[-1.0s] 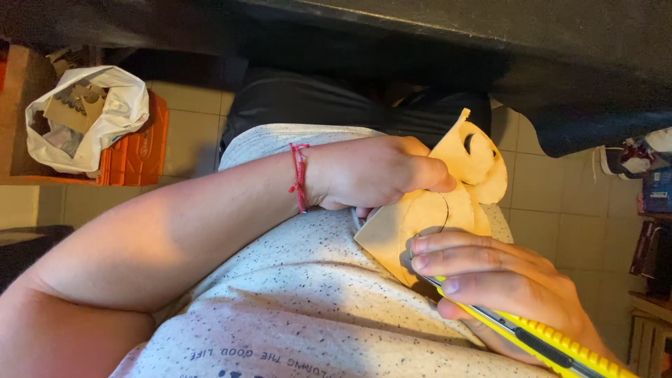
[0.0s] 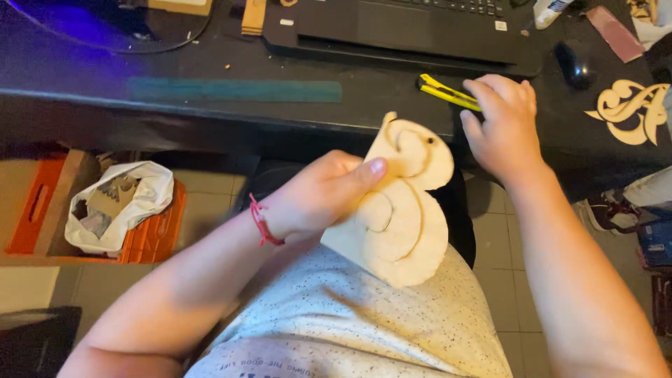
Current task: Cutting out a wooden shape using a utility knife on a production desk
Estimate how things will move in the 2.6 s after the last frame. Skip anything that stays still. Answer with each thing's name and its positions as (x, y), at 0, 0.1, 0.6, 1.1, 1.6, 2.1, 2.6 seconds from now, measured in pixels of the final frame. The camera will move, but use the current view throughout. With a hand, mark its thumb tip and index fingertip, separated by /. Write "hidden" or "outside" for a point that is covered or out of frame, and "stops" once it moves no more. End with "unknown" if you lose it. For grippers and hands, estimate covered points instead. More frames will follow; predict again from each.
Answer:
wooden cutout with curved shapes: (397, 205) (398, 188) (451, 148) (460, 175) (455, 182) (450, 183) (454, 174)
left hand: (387, 166)/(376, 208) (394, 159)/(373, 200) (414, 169)/(396, 197) (402, 211)/(381, 234) (401, 222)/(385, 243) (401, 217)/(386, 239) (396, 210)/(384, 229)
right hand: (464, 114)/(469, 87) (482, 131)/(461, 110) (426, 216)/(428, 192) (449, 234)/(429, 191) (450, 237)/(423, 197) (448, 239)/(421, 200) (467, 231)/(431, 199)

